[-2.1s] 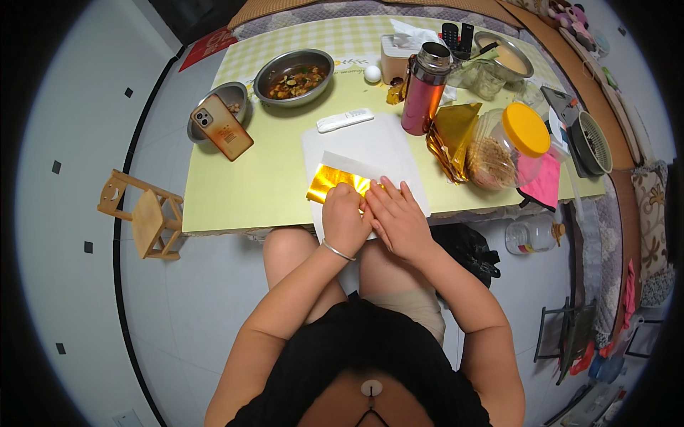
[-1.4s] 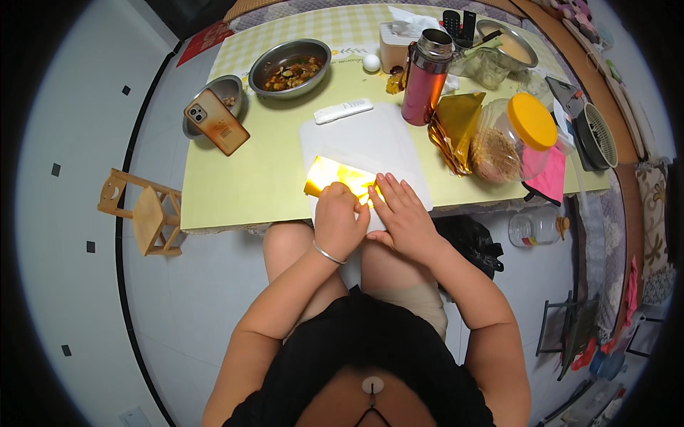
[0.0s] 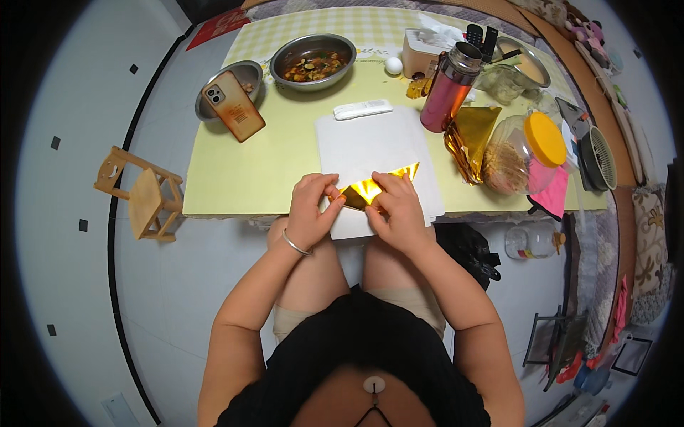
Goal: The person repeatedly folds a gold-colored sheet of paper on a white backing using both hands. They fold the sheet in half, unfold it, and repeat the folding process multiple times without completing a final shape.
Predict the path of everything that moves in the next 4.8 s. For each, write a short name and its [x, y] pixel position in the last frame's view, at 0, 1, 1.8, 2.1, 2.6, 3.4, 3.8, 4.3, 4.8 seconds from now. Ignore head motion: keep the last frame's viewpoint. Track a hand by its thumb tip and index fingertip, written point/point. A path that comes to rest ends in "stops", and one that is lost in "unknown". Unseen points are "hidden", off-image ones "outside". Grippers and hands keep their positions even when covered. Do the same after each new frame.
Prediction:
left hand: [342, 200]/[340, 179] [346, 188]/[343, 162] [345, 225]/[356, 197] [359, 191]/[357, 179] [362, 194]/[364, 177] [354, 217]/[359, 184] [352, 218]/[352, 192] [330, 186]/[329, 184] [321, 190]/[320, 180]
right hand: [370, 209]/[379, 208] [371, 205]/[378, 203] [372, 206]/[363, 183] [401, 173]/[389, 143] [388, 188]/[381, 176] [393, 198]/[395, 164] [398, 215]/[399, 175] [414, 190]/[414, 186] [415, 191]/[411, 185]

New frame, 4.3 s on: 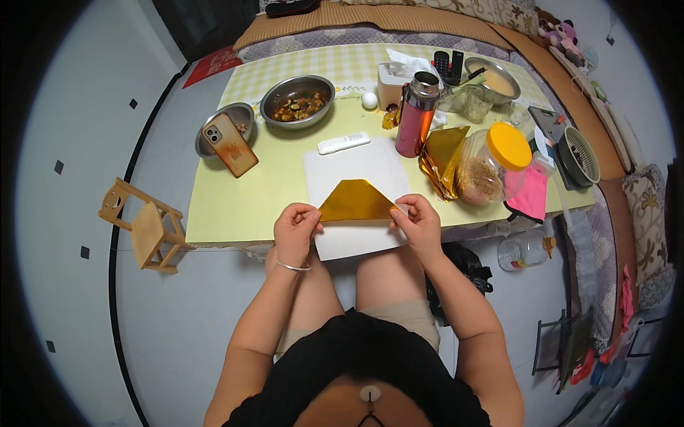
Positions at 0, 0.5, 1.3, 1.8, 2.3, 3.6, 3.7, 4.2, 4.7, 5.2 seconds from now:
gold foil paper sheet: [356, 203] [348, 205] [404, 172] [444, 147] stops
gold foil paper sheet: hidden hidden hidden hidden [362, 205] [351, 191] stops
left hand: [317, 214]/[316, 212] [309, 217]/[308, 208] [372, 199]/[371, 200] [434, 164]/[430, 172] [348, 259]/[342, 234] [321, 207]/[300, 186] [320, 206]/[300, 185] [321, 206]/[302, 185] [348, 228]/[353, 199] [324, 224]/[312, 192]
right hand: [392, 212]/[393, 208] [392, 212]/[389, 206] [461, 193]/[452, 184] [448, 216]/[442, 211] [396, 247]/[392, 235] [392, 193]/[402, 199] [391, 193]/[402, 200] [392, 194]/[403, 200] [383, 197]/[390, 180] [391, 208]/[396, 181]

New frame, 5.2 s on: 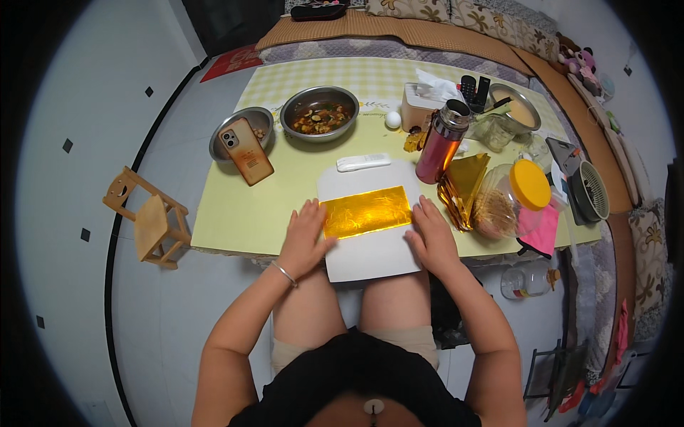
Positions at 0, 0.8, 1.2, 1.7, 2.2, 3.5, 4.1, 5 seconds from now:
gold foil paper sheet: [367, 212] [371, 210] [369, 219] [374, 231] [374, 234] [368, 237] [358, 239] [374, 229]
left hand: [338, 243]/[328, 209] [331, 212]/[332, 213] [332, 223]/[332, 227] [337, 238]/[326, 240] [337, 243]/[328, 240] [346, 256]/[341, 244] [342, 236]/[358, 235] [349, 249]/[348, 246]
right hand: [407, 234]/[415, 207] [409, 201]/[408, 202] [411, 212]/[412, 219] [411, 230]/[418, 235] [413, 234]/[420, 235] [403, 240]/[401, 225] [424, 247]/[420, 225] [402, 247]/[404, 243]

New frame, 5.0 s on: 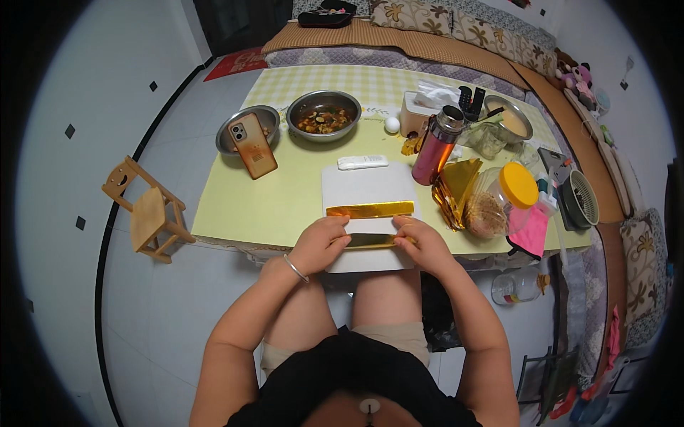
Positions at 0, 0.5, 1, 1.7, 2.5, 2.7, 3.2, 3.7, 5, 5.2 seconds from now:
gold foil paper sheet: [371, 225] [368, 221] [369, 224] [370, 215] [371, 213] [372, 212] [371, 211] [374, 215] [369, 209] [370, 209]
left hand: [346, 243]/[345, 240] [346, 242]/[343, 239] [345, 242]/[342, 240] [373, 245]/[372, 217] unknown
right hand: [396, 243]/[399, 239] [395, 238]/[400, 236] [394, 241]/[397, 237] [393, 212]/[402, 213] [402, 204]/[409, 210] [402, 204]/[410, 210] [371, 241]/[381, 205] [397, 251]/[402, 224] [396, 219]/[402, 213] [382, 238]/[387, 214]

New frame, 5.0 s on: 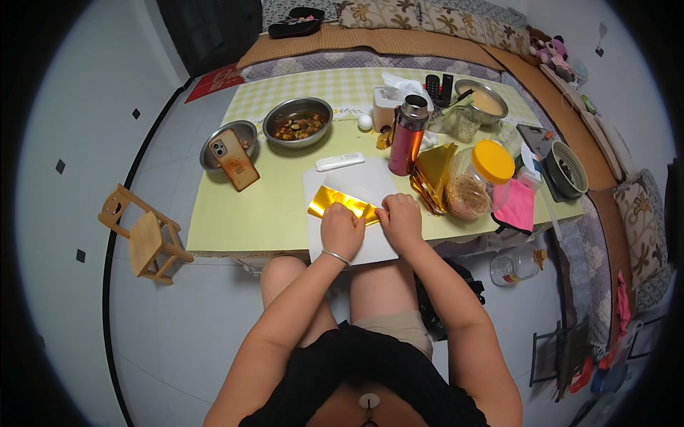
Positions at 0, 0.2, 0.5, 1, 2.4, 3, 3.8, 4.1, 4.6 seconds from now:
gold foil paper sheet: [351, 206] [351, 206] [351, 207] [347, 229] [353, 223] [353, 222] [361, 227] [363, 230] [356, 225]
left hand: [361, 219]/[352, 226] [362, 218]/[354, 226] [356, 226]/[348, 225] [327, 259]/[330, 243] [328, 219]/[326, 208] [337, 241]/[341, 227] [355, 230]/[367, 216] [352, 234]/[366, 219] [342, 229]/[338, 208]
right hand: [378, 212]/[384, 205] [367, 232]/[369, 208] [356, 255]/[363, 215] [378, 238]/[371, 226] [355, 233]/[360, 231] [352, 236]/[348, 216] [377, 228]/[373, 217] [379, 233]/[376, 217] [374, 213]/[361, 196]

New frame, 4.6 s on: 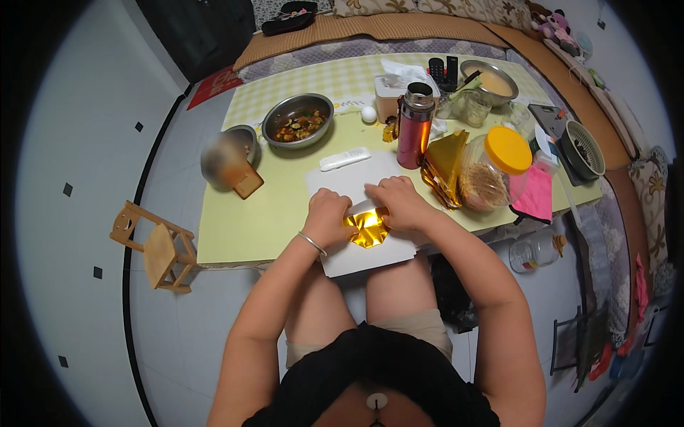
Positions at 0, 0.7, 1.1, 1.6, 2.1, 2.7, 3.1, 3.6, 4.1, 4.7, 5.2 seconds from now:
gold foil paper sheet: [367, 225] [362, 230] [367, 252] [359, 214] [355, 221] [367, 233] [404, 201] [444, 156] stops
left hand: [352, 231]/[347, 209] [343, 254]/[334, 228] [345, 260]/[338, 247] [326, 229]/[324, 225] [320, 234]/[321, 230] [333, 249]/[332, 245] [364, 228]/[361, 228] [424, 177]/[426, 181] [340, 240]/[338, 231] [330, 230]/[323, 229] [327, 224]/[316, 213]
right hand: [385, 212]/[369, 195] [399, 237]/[391, 209] [406, 251]/[399, 229] [406, 221]/[410, 214] [407, 225]/[402, 219] [407, 229]/[407, 229] [451, 203]/[450, 188] [450, 232]/[444, 228] [402, 266]/[397, 254] [402, 221]/[406, 219] [397, 211]/[408, 218]

